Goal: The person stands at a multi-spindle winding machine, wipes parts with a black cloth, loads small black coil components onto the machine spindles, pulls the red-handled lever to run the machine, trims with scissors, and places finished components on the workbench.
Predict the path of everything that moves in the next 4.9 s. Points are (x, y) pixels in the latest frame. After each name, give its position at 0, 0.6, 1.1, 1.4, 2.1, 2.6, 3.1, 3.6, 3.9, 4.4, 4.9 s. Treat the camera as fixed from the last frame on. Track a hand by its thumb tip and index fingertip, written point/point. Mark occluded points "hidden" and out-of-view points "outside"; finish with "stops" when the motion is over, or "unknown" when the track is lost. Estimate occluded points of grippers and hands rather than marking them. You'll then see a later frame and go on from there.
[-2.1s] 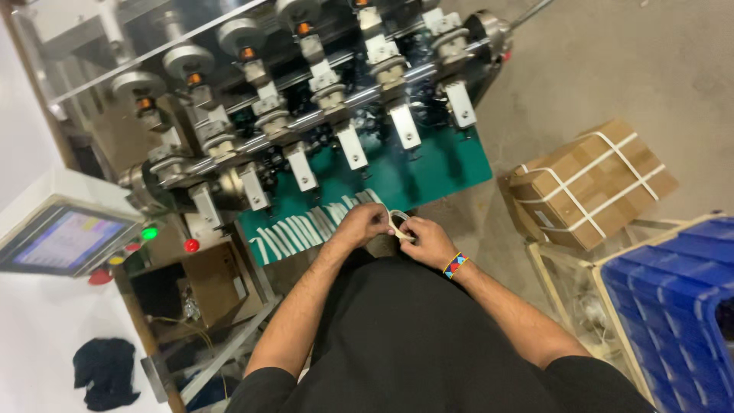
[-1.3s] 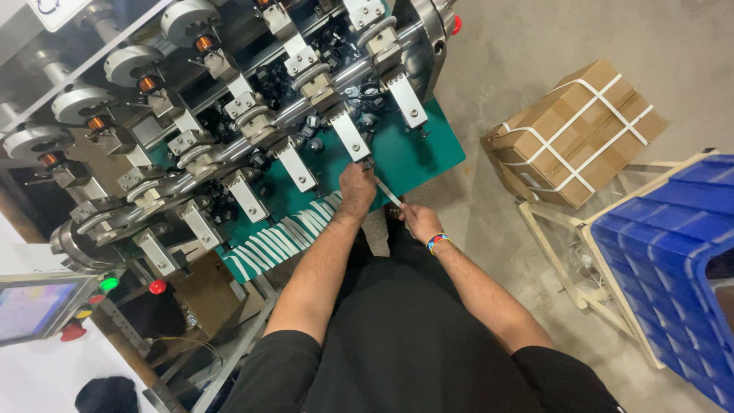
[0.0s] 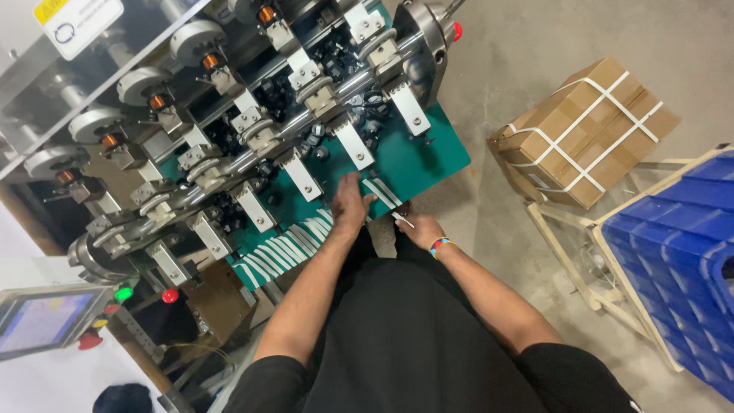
roll of white tape: (405, 223) (402, 228) (392, 242) (400, 237) (388, 241) (393, 229) (445, 219) (325, 183) (295, 171) stops
white tape strip: hidden (383, 210) (370, 195) stops
white tape strip: hidden hidden hidden (381, 218) (361, 197) stops
white tape strip: hidden hidden hidden hidden hidden (370, 213) (355, 199) stops
left hand: (378, 190)/(359, 168) (377, 192)/(367, 189) (393, 239)/(381, 231) (371, 201)/(361, 199) (389, 243)/(377, 232) (361, 194)/(346, 186) (338, 257)/(329, 253) (343, 306)/(346, 304) (338, 313)/(341, 304) (313, 282)/(315, 273) (292, 280)/(297, 270)
right hand: (391, 221)/(398, 227) (393, 217)/(392, 230) (378, 247)/(385, 239) (388, 226)/(386, 241) (375, 251)/(373, 235) (373, 217)/(379, 233) (421, 228)/(426, 223) (329, 220)/(321, 205) (345, 252)/(338, 240) (432, 243)/(437, 237) (428, 252)/(429, 242)

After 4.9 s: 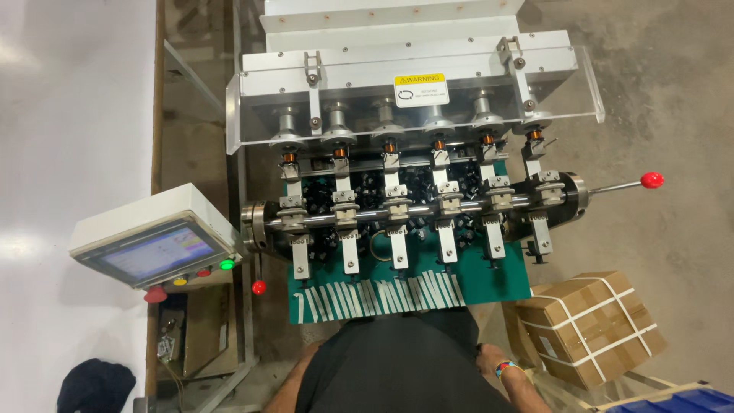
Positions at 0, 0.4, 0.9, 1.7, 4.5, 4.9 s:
left hand: (341, 338)/(343, 331) (312, 358)/(321, 338) (325, 344)/(329, 341) (319, 346)/(321, 340) unknown
right hand: (472, 368)/(472, 359) (480, 360)/(478, 350) (456, 340)/(451, 329) (446, 338)/(442, 331) (452, 324)/(449, 317) (464, 334)/(460, 326)

